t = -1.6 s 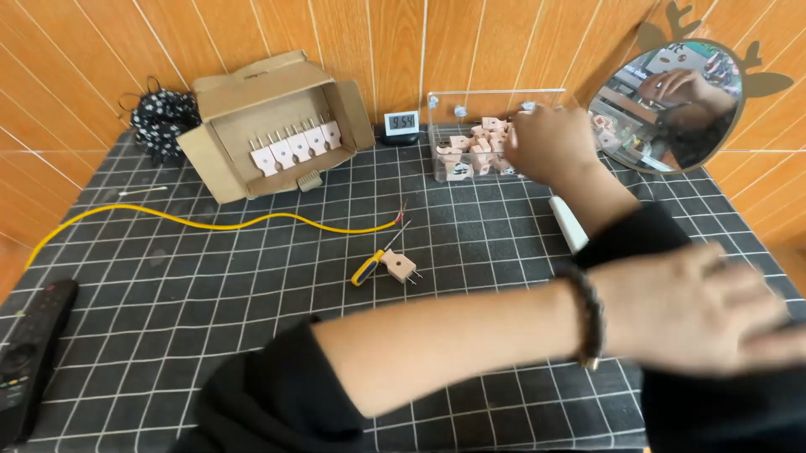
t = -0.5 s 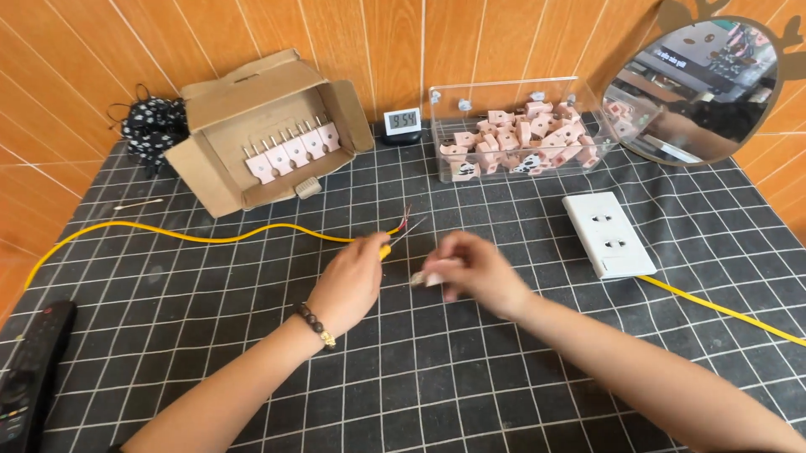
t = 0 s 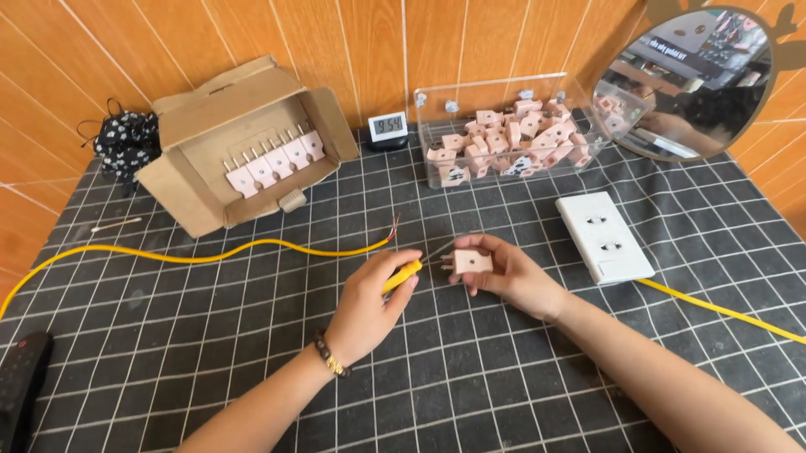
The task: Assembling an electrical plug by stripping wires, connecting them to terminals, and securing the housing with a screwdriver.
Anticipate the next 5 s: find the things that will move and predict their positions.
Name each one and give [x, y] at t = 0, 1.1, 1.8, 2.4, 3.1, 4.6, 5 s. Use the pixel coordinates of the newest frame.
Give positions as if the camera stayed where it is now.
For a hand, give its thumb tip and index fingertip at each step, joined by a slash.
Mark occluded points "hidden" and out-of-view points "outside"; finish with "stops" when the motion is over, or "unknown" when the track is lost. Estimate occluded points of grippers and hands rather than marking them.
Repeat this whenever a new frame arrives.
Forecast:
yellow-handled screwdriver: [414, 267] [407, 280] [407, 276] [408, 277] [399, 291] stops
left hand: [414, 276]/[420, 250] [402, 292]/[406, 273] [398, 283]/[406, 272] [396, 287]/[405, 273] [391, 285]/[398, 289] [399, 292]/[403, 281] [399, 296]/[400, 283]
right hand: [463, 280]/[455, 250] [485, 256]/[471, 247] [481, 249]/[453, 250] [480, 249]/[454, 255] [465, 281]/[459, 256] [490, 264]/[460, 261] [487, 269]/[461, 255]

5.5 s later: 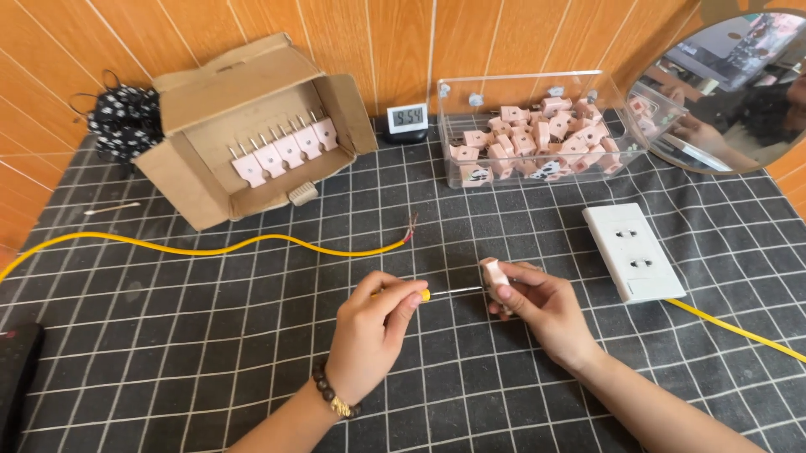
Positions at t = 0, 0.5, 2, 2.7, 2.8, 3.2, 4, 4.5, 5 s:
yellow-handled screwdriver: [426, 296] [446, 292] [445, 305] [446, 299] [451, 304] [451, 306] [453, 328] [453, 304] [455, 309]
pink plug housing body: [494, 277] [512, 257] [516, 265] [519, 262] [519, 265] [516, 268] [518, 293] [518, 281] [530, 289]
left hand: [415, 297]/[426, 283] [434, 309]/[444, 287] [431, 297]/[452, 317] [441, 313]/[442, 294] [444, 316]/[445, 297] [445, 317]/[448, 301] [460, 330]/[457, 346] [441, 320]/[454, 302] [439, 303]/[458, 306]
right hand: [502, 289]/[490, 264] [532, 264]/[502, 250] [518, 283]/[505, 250] [541, 264]/[498, 256] [540, 265]/[497, 257] [535, 270]/[499, 257] [525, 271]/[509, 304] [533, 258]/[506, 282] [545, 269]/[518, 291]

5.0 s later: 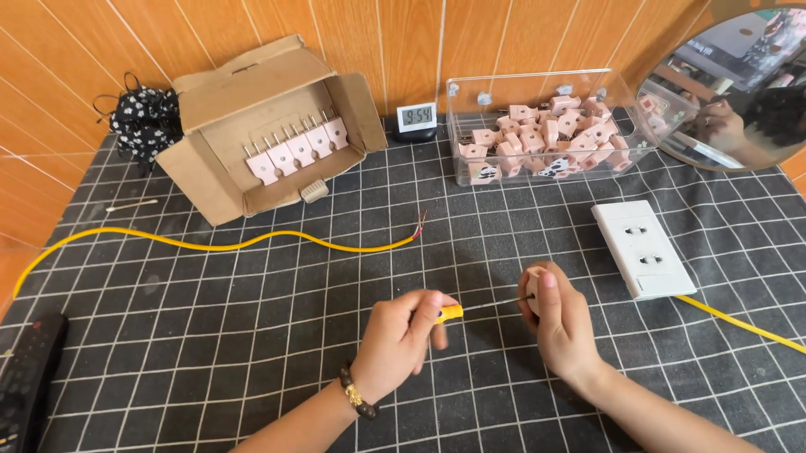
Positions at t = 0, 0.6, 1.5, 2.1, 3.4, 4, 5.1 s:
left hand: [442, 304]/[461, 307] [442, 312]/[457, 288] [454, 320]/[458, 298] [458, 324]/[465, 309] [439, 309]/[457, 305] [445, 316]/[452, 292] [441, 306]/[454, 296]

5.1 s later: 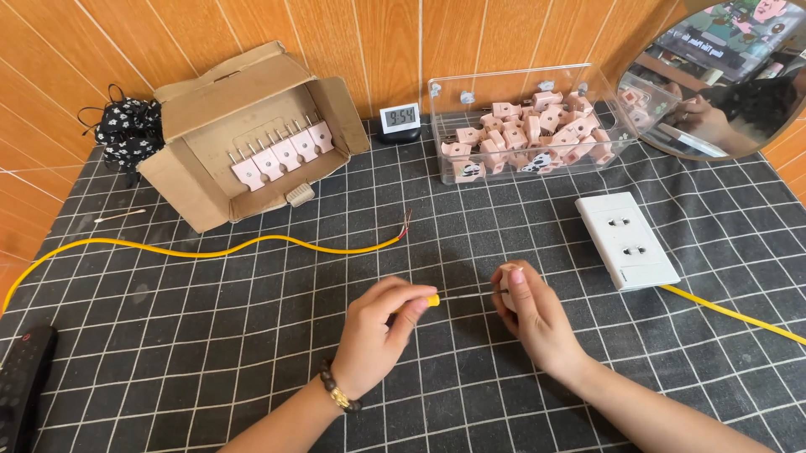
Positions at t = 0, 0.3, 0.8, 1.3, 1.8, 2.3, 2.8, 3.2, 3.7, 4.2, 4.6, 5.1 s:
yellow-handled screwdriver: [435, 299] [443, 301] [440, 302] [441, 305] [443, 309] [436, 300] [425, 282] [432, 292] [416, 276] [419, 281] stops
pink plug housing body: [506, 284] [514, 279] [508, 284] [508, 283] [508, 283] [506, 285] [513, 262] [504, 260] [502, 265] [505, 253] [507, 250] [503, 231]
left hand: [422, 303]/[435, 294] [431, 315]/[446, 293] [430, 309]/[443, 296] [434, 313]/[441, 302] [433, 316]/[444, 302] [424, 306]/[434, 298] [419, 295]/[422, 277] [421, 301]/[435, 284] [408, 291]/[423, 271] [413, 291]/[421, 269] stops
right hand: [517, 270]/[492, 286] [523, 267]/[498, 281] [518, 269]/[494, 283] [518, 266]/[494, 283] [515, 269]/[492, 286] [512, 269]/[491, 288] [506, 270]/[494, 251] [493, 286]/[496, 244] [488, 289]/[497, 248] [506, 260]/[494, 248] [514, 253]/[515, 249] [506, 296]/[500, 284]

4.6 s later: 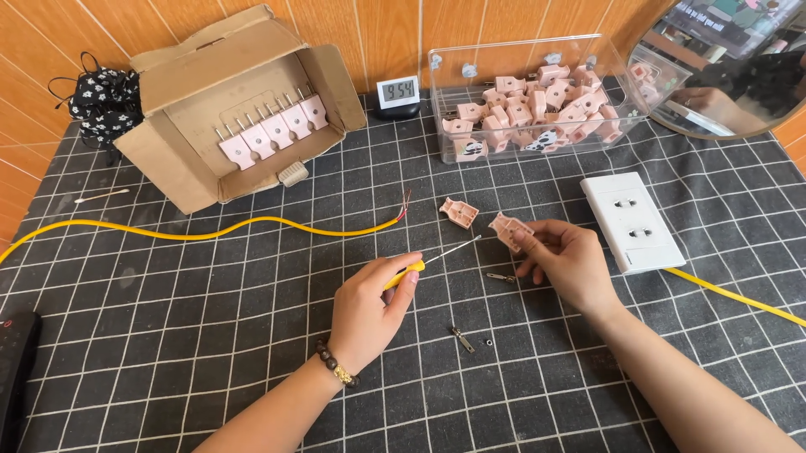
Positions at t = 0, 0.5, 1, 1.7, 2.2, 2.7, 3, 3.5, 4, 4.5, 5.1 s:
yellow-handled screwdriver: [421, 264] [421, 265] [423, 264] [431, 278] [434, 283] [440, 280] [432, 283] [434, 278] [433, 284] [429, 287] [425, 285]
pink plug housing body: [510, 232] [506, 212] stops
metal plug pin: [501, 277] [500, 276] [511, 242] [514, 249] [510, 255] [517, 251] [511, 255] stops
left hand: [415, 275]/[419, 253] [416, 275]/[417, 254] [415, 276]/[423, 259] [424, 289]/[431, 269] [426, 292]/[438, 268] [430, 294]/[440, 271] [423, 289]/[433, 274] [425, 287]/[433, 268] [415, 281]/[430, 272] [420, 282]/[430, 281] [405, 272]/[420, 274]
right hand: [518, 235]/[518, 230] [508, 279]/[503, 267] [515, 256]/[506, 236] [522, 253]/[515, 245] [513, 258]/[510, 253] [516, 259]/[513, 251] [514, 260]/[511, 254] stops

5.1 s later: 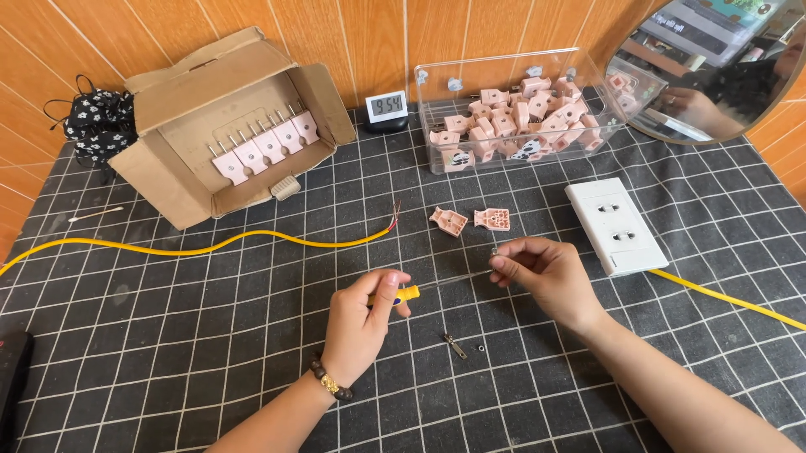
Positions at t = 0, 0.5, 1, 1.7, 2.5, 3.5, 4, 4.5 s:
metal plug pin: [455, 346] [455, 346] [451, 340] [469, 299] [497, 260] stops
left hand: [394, 280]/[410, 282] [395, 286]/[409, 270] [388, 285]/[403, 263] [392, 286]/[401, 261] [408, 294]/[422, 279] [410, 294]/[422, 279] [404, 289]/[416, 284] [405, 291]/[411, 281]
right hand: [495, 266]/[494, 260] [488, 277]/[482, 257] [460, 348]/[460, 339] [472, 301]/[465, 296] [505, 264]/[495, 256] [499, 266]/[494, 259] stops

